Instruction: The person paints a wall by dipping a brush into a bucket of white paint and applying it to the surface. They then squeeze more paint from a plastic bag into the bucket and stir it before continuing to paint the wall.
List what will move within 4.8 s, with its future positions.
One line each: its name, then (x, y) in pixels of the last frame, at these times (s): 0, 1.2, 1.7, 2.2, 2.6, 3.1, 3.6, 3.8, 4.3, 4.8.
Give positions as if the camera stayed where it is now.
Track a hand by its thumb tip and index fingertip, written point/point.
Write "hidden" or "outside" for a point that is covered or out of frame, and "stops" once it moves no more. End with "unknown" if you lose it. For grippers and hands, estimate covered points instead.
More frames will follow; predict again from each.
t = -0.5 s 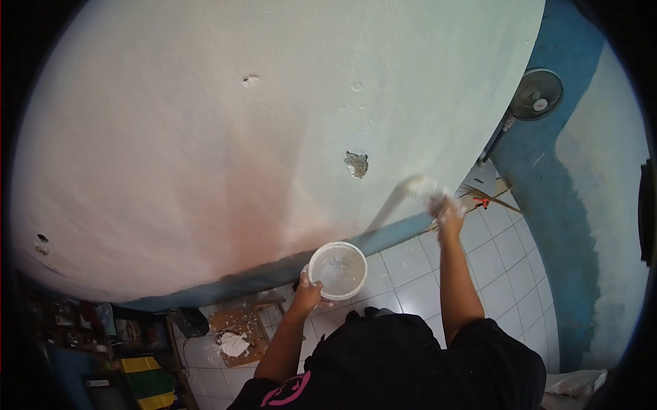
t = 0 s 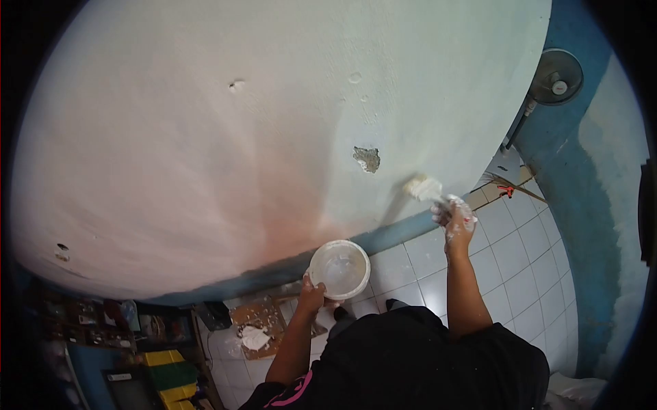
white paint bucket: (340, 270) (278, 284) (279, 287) (274, 297) (254, 300) (245, 312) (252, 309) (255, 310) (259, 315) (241, 319)
wide paintbrush: (432, 195) (321, 210) (306, 162) (303, 202) (153, 203) (236, 210) (87, 143) (242, 213) (200, 188) (200, 245)
left hand: (322, 285)/(314, 268) (261, 292)/(260, 275) (263, 298)/(260, 281) (257, 310)/(253, 293) (243, 313)/(237, 296) (231, 324)/(228, 308) (238, 321)/(234, 304) (241, 323)/(237, 306) (246, 331)/(240, 316) (230, 334)/(224, 318)
right hand: (456, 197)/(451, 193) (338, 235)/(340, 227) (327, 209)/(325, 198) (318, 229)/(321, 225) (185, 235)/(167, 218) (257, 243)/(240, 222) (131, 196)/(121, 175) (257, 245)/(249, 228) (220, 235)/(211, 221) (217, 263)/(215, 256)

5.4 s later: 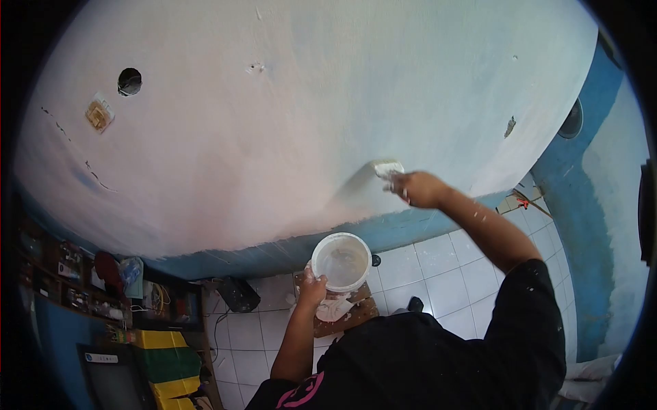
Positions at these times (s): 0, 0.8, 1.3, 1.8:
white paint bucket: (341, 262) (339, 264) (360, 255) (357, 254)
wide paintbrush: (391, 174) (391, 159) (420, 124) (427, 87)
left hand: (323, 277)/(315, 263) (322, 277)/(318, 263) (343, 269)/(337, 257) (344, 271)/(337, 259)
right hand: (404, 191)/(396, 188) (404, 189)/(390, 182) (430, 162)/(420, 147) (442, 119)/(433, 106)

